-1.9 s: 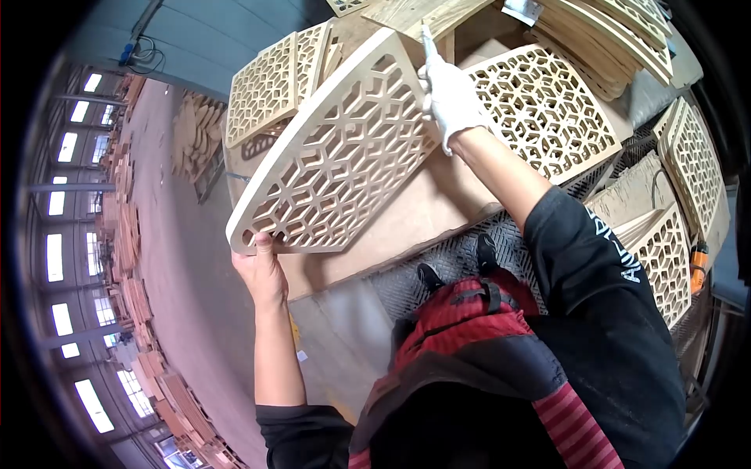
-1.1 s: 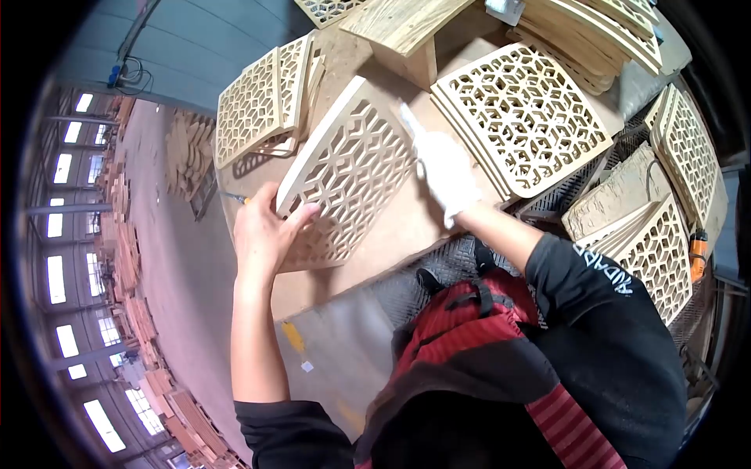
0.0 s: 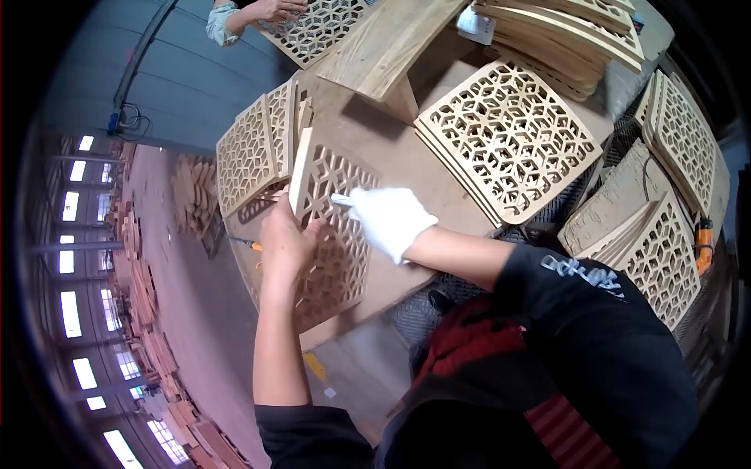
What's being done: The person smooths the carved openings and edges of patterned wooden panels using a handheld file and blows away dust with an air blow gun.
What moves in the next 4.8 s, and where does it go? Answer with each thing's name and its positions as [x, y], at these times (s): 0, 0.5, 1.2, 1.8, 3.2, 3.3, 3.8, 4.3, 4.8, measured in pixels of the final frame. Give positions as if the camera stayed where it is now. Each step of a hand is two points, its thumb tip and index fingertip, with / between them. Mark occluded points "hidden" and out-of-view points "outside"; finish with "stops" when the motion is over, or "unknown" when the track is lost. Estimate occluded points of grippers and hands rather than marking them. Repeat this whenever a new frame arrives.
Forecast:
wooden lattice panel: [332, 229] [335, 226] [327, 227] [314, 237] [306, 229] stops
handheld file: [349, 202] [345, 194] [415, 238] [410, 241] [344, 241] [343, 240] [337, 242] [340, 238] [381, 258]
left hand: [318, 222]/[300, 196] [324, 222]/[306, 196] [308, 216]/[297, 195] [290, 224]/[279, 212] [292, 282]/[275, 269] [294, 282]/[277, 270] [290, 282]/[275, 270] [294, 278]/[278, 265] [287, 270]/[271, 261]
right hand: [354, 212]/[361, 208] [349, 193]/[355, 191] [426, 242]/[432, 240] [426, 244]/[423, 239] [356, 244]/[342, 243] [349, 239]/[340, 237] [341, 244]/[333, 242] [350, 238]/[337, 237] [406, 259]/[405, 260]

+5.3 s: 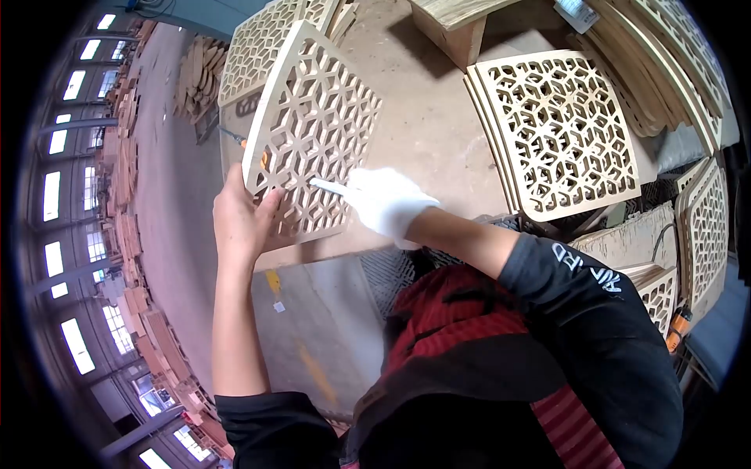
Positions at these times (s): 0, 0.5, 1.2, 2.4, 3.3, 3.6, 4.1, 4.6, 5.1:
wooden lattice panel: [311, 138] [311, 140] [310, 140] [306, 138] [305, 140] [310, 138] [314, 140] [310, 160] [337, 206]
handheld file: [334, 188] [323, 187] [319, 186] [325, 168] [311, 172] [313, 171] [329, 180] [443, 204] [463, 170]
left hand: [271, 194]/[256, 177] [276, 194]/[260, 176] [281, 192]/[263, 178] [273, 189]/[257, 165] [276, 189]/[256, 178] [282, 190]/[261, 175] [278, 188]/[262, 171] [262, 194]/[253, 185] [261, 236]/[271, 235]
right hand: [355, 198]/[344, 192] [339, 197]/[324, 188] [336, 199]/[321, 180] [333, 173]/[337, 171] [311, 177]/[320, 173] [313, 175]/[323, 169] [342, 193]/[350, 191] [459, 219]/[460, 228] [473, 199]/[460, 200]

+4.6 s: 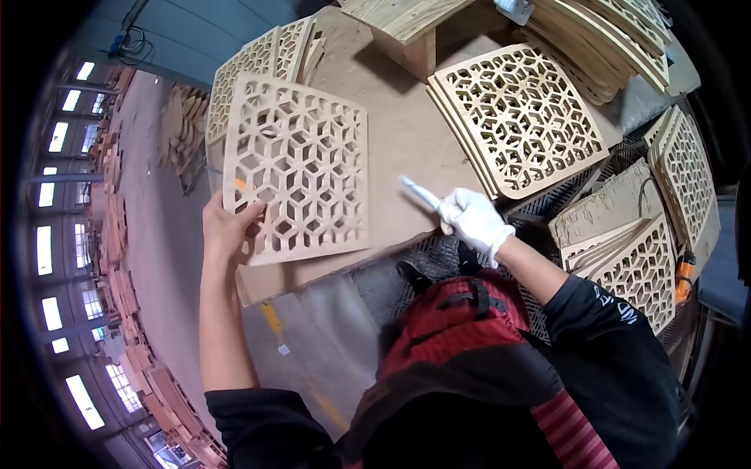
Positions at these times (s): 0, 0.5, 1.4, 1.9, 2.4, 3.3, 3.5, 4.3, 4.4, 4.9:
wooden lattice panel: [299, 170] [328, 200] [317, 214] [293, 220] [272, 170] [318, 106] [316, 105] [300, 115] [301, 118] [310, 111]
handheld file: [424, 195] [433, 150] [414, 163] [386, 211] [340, 215] [325, 182] [317, 178] [313, 183] stops
left hand: [258, 204]/[249, 197] [260, 241]/[269, 241] [249, 257]/[258, 255] [209, 235]/[227, 227] [249, 185]/[230, 158] [276, 138]/[276, 119] [275, 155]/[261, 141] stops
right hand: [441, 206]/[444, 215] [447, 173]/[436, 178] [428, 179]/[428, 196] [402, 223]/[406, 239] [355, 230]/[351, 248] [337, 186]/[310, 174] [330, 187]/[314, 174] [317, 188]/[323, 188] [324, 194]/[328, 194] [318, 189]/[322, 189]

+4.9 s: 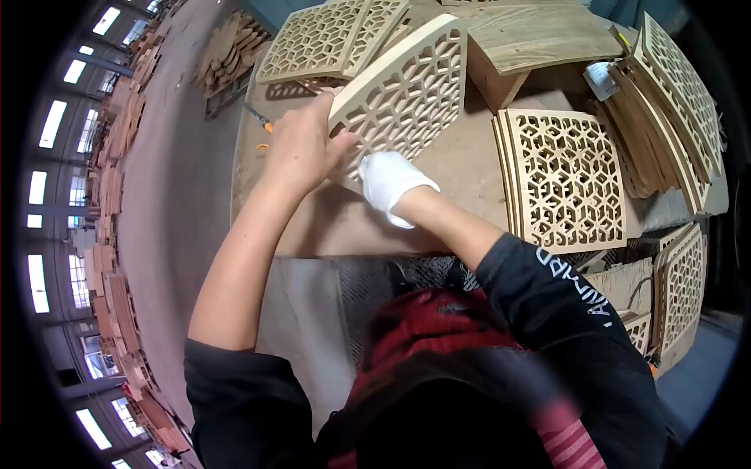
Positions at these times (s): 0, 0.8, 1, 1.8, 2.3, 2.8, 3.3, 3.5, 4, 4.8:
handheld file: [364, 168] [395, 174] [385, 165] [374, 163] [380, 155] [394, 170] [382, 162] [379, 160] [382, 169] [412, 206]
right hand: [368, 177]/[369, 177] [413, 202]/[398, 178] [383, 164]/[388, 194] [375, 162]/[368, 180] [389, 166]/[389, 172] [406, 188]/[395, 171] [393, 180]/[392, 176] [388, 183]/[386, 175] [378, 170]/[382, 178] [421, 222]/[422, 221]

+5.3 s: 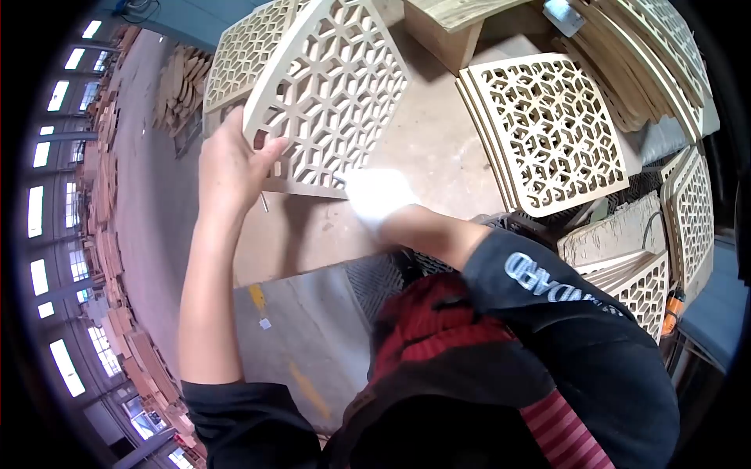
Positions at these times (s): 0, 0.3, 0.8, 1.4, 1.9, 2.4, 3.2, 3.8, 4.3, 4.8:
wooden lattice panel: [330, 97] [328, 97] [326, 116] [321, 156] [283, 207] [252, 217] [235, 237] [233, 220] [255, 214] [277, 179]
handheld file: [350, 178] [339, 178] [375, 166] [435, 148] [208, 172] [163, 236] hidden [127, 230] [115, 205] [314, 89]
left hand: [280, 142]/[264, 121] [282, 144]/[262, 125] [275, 157]/[258, 154] [249, 201]/[246, 204] [220, 277]/[242, 271] [206, 299]/[227, 286] [189, 313]/[213, 296] [177, 302]/[201, 290] [188, 287]/[209, 272] [208, 236]/[223, 229]
right hand: [354, 187]/[354, 192] [345, 187]/[346, 190] [347, 189]/[375, 208] [447, 174]/[443, 187] [370, 140]/[354, 129] [369, 149]/[358, 147] [353, 144]/[349, 162] [383, 133]/[377, 149] [388, 121]/[385, 139] [360, 77]/[353, 91]

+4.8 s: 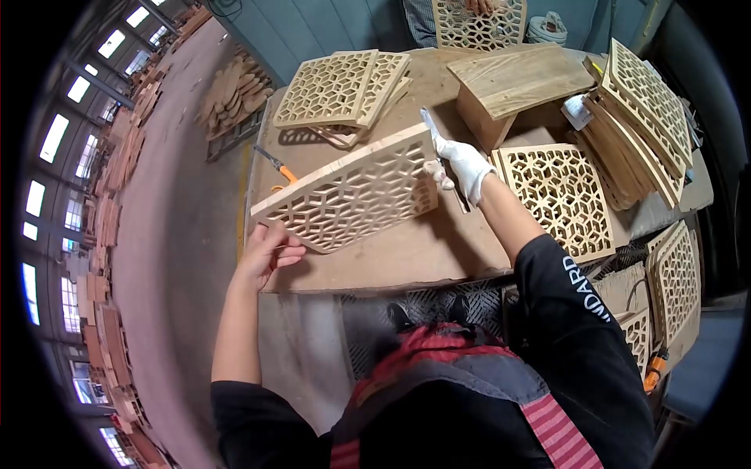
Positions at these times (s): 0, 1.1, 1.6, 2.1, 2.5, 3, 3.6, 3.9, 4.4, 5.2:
wooden lattice panel: [354, 193] [215, 315] [193, 311] [185, 298] [180, 283] [168, 282] [162, 289] [162, 287] [164, 277] [164, 271]
handheld file: [435, 136] hidden hidden hidden [324, 207] [324, 207] [324, 207] [324, 207] [324, 207] hidden
orange air blow gun: [287, 177] [287, 177] [258, 210] [240, 252] [174, 285] [188, 282] [181, 299] [186, 270] [172, 273] [206, 233]
left hand: [280, 219]/[285, 222] [193, 349]/[198, 346] [179, 329]/[183, 330] [169, 316]/[175, 318] [164, 303]/[169, 302] [153, 308]/[159, 304] [153, 316]/[156, 313] [154, 318]/[158, 315] [154, 307]/[156, 304] [152, 304]/[153, 303]
right hand: [434, 139]/[425, 148] [334, 184]/[313, 179] [279, 206]/[274, 205] [260, 248]/[254, 243] [193, 292]/[191, 285] [203, 283]/[209, 280] [195, 301]/[205, 297] [202, 276]/[214, 272] [186, 277]/[196, 275] [230, 233]/[221, 228]

